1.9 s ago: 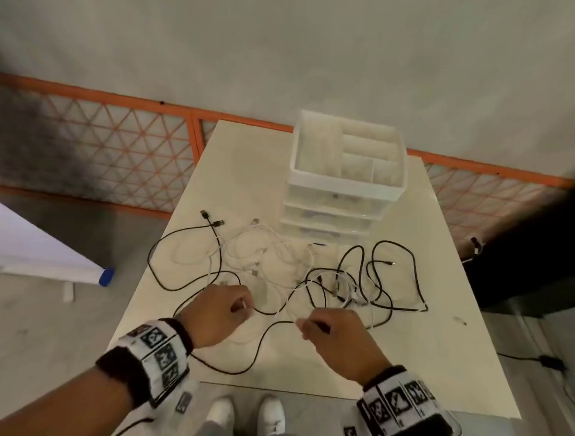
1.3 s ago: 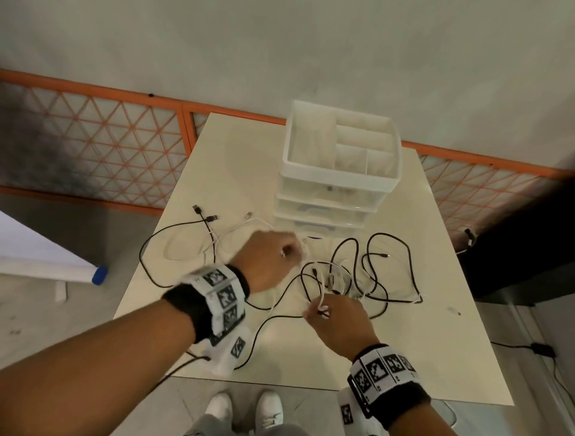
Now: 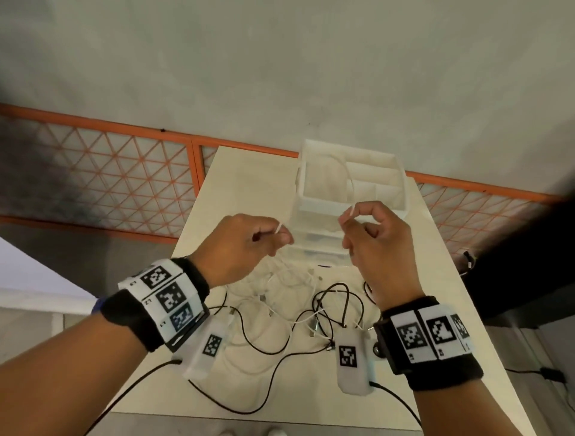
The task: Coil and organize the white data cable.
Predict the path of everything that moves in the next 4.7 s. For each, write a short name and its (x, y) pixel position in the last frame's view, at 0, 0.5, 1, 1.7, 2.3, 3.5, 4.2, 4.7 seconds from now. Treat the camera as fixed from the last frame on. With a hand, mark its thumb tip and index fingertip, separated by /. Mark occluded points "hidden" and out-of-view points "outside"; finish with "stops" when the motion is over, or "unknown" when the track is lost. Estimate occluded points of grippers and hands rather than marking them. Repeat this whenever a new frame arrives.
bunch of white and black data cables: (305, 243) (302, 286) (331, 292) (334, 268) (328, 231) (332, 252) (342, 276) (332, 261)
left hand: (287, 233)/(291, 245) (252, 253)/(264, 263) (308, 267)/(302, 283) (270, 251)/(269, 264) (302, 222)/(314, 236) (279, 194)/(292, 214) (273, 222)/(263, 248) (313, 243)/(313, 267)
right hand: (346, 219)/(345, 220) (417, 245)/(427, 218) (378, 255)/(374, 261) (356, 237)/(351, 247) (342, 223)/(333, 235) (382, 255)/(390, 220) (420, 250)/(412, 243) (341, 278)/(342, 244)

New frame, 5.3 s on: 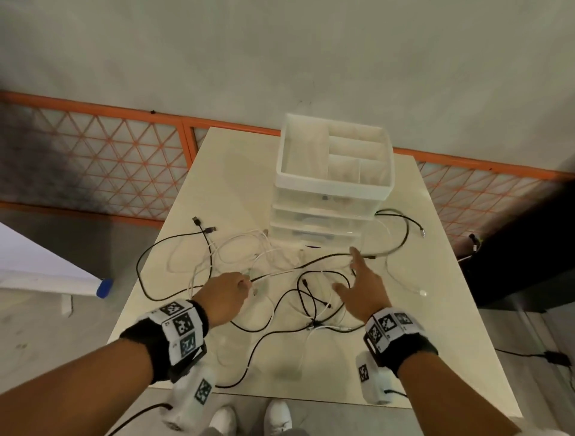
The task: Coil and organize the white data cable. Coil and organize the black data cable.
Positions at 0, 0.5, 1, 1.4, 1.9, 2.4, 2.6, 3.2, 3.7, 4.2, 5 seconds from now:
bunch of white and black data cables: (310, 263) (303, 267) (301, 265) (291, 244) (303, 241) (291, 251) (290, 237) (293, 250) (302, 265) (282, 262) (321, 221)
left hand: (246, 279)/(245, 291) (264, 261)/(260, 281) (258, 269)/(248, 287) (234, 232)/(233, 250) (241, 208)/(248, 217) (251, 225)/(259, 235) (276, 225)/(283, 235) (288, 225)/(268, 255) (262, 261)/(266, 272) (284, 258)/(280, 262) (270, 281)/(271, 293)
right hand: (333, 285)/(348, 250) (279, 333)/(280, 332) (221, 359)/(230, 358) (379, 184)/(368, 184) (417, 185)/(406, 186) (348, 234)/(351, 207) (285, 235)/(282, 235) (281, 266)/(289, 275) (328, 276)/(332, 241) (271, 268)/(270, 268) (305, 211)/(300, 221)

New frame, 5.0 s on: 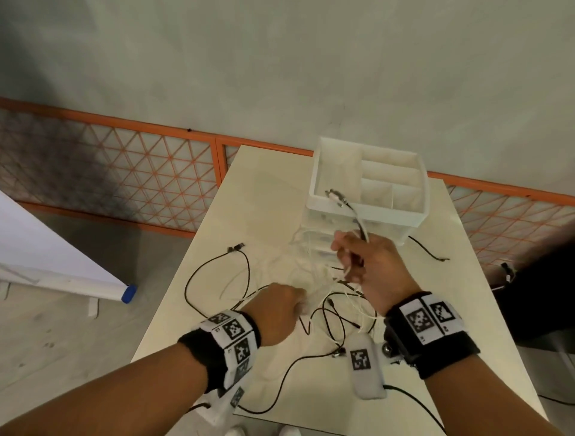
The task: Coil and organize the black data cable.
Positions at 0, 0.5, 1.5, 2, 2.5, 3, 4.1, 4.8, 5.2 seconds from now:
bunch of white and black data cables: (355, 247) (391, 232) (419, 213) (404, 221) (360, 250) (352, 249) (356, 226) (339, 225) (362, 203)
left hand: (298, 304)/(299, 316) (264, 252)/(277, 235) (315, 234)/(309, 245) (324, 216)/(337, 219) (316, 247)/(328, 225) (332, 255)/(340, 251) (323, 146)/(313, 183) (292, 146)/(295, 178) (334, 103)/(339, 139)
right hand: (338, 236)/(334, 246) (369, 220)/(361, 232) (414, 191)/(400, 193) (398, 204)/(379, 201) (334, 257)/(340, 270) (361, 238)/(340, 244) (392, 281)/(389, 285) (382, 289)/(400, 253) (353, 252)/(359, 268)

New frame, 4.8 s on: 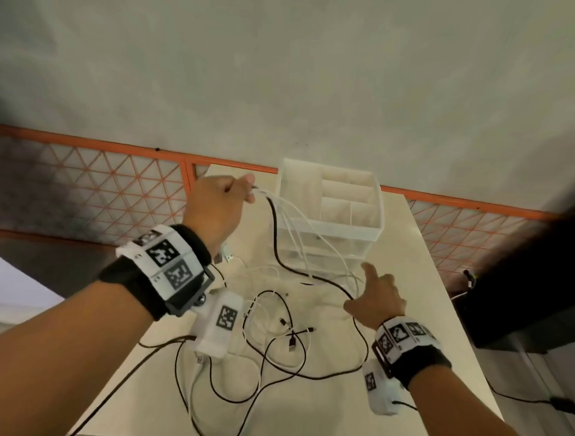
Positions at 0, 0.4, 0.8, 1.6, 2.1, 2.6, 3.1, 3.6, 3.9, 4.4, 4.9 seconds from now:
bunch of white and black data cables: (296, 243) (317, 221) (327, 255) (297, 280) (308, 284) (272, 292) (259, 296) (269, 282) (292, 262) (317, 271) (290, 261)
left hand: (249, 169)/(253, 199) (281, 133)/(286, 165) (244, 212)/(245, 238) (262, 241)/(265, 261) (256, 310)/(266, 319) (234, 299)/(224, 306) (218, 300)/(210, 311) (235, 270)/(232, 283) (245, 247)/(243, 256) (251, 260)/(252, 272) (270, 252)/(274, 257)
right hand: (345, 303)/(362, 267) (315, 268)/(322, 283) (418, 207)/(406, 217) (367, 279)/(372, 251) (337, 279)/(337, 263) (221, 374)/(215, 352) (212, 348)/(222, 337) (301, 233)/(292, 230) (377, 203)/(366, 214) (426, 217)/(413, 212) (335, 257)/(333, 237)

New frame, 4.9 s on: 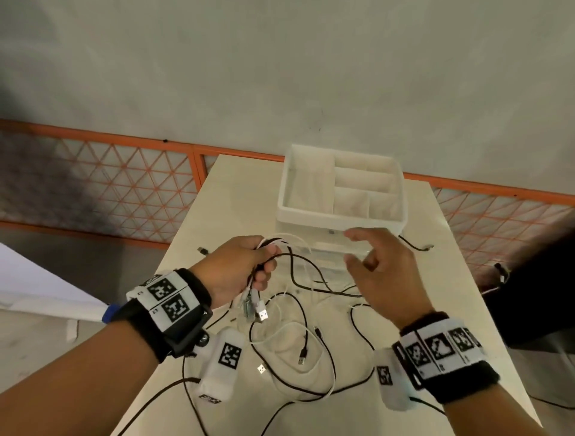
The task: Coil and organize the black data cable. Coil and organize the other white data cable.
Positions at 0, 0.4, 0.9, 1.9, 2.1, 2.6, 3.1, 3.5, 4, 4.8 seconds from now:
bunch of white and black data cables: (296, 261) (292, 256) (310, 271) (306, 272) (308, 275) (309, 264) (310, 283) (295, 304) (287, 312) (286, 256)
left hand: (275, 251)/(278, 257) (279, 254)/(286, 263) (313, 276)/(309, 282) (294, 237)/(299, 276) (291, 241)/(294, 264) (289, 239)/(297, 244) (309, 255)/(288, 287) (231, 290)/(233, 309) (244, 306)/(241, 318) (252, 220)/(235, 243)
right hand: (349, 256)/(347, 233) (322, 248)/(328, 255) (295, 293)/(293, 255) (291, 268)/(288, 265) (289, 271)/(290, 267) (291, 270)/(299, 255) (304, 290)/(299, 288) (350, 327)/(348, 289) (268, 387)/(277, 384) (327, 290)/(335, 316)

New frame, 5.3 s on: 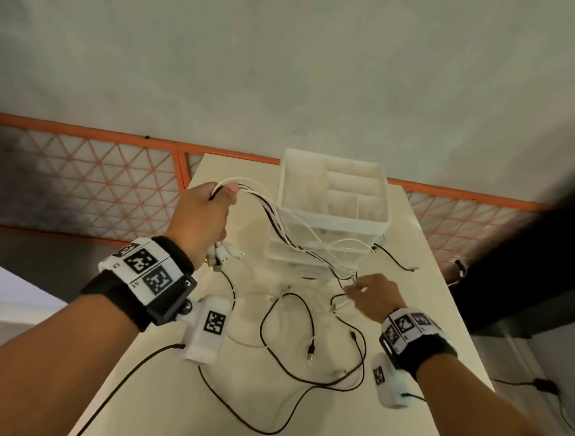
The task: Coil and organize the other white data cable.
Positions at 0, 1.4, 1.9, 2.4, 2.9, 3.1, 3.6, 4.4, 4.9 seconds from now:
bunch of white and black data cables: (292, 236) (302, 244) (308, 247) (305, 279) (301, 287) (303, 285) (296, 272) (307, 269) (315, 264)
left hand: (232, 183)/(231, 203) (244, 205)/(242, 220) (268, 192)/(276, 216) (276, 244)/(254, 278) (242, 273)/(238, 297) (257, 269)/(236, 286) (255, 247)/(252, 267) (270, 227)/(262, 249) (266, 226)/(258, 247)
right hand: (343, 286)/(350, 299) (444, 177)/(435, 175) (390, 270)/(388, 248) (336, 304)/(342, 310) (307, 324)/(293, 306) (288, 350)/(267, 337) (325, 221)/(324, 226) (378, 277)/(367, 277) (405, 230)/(408, 221)

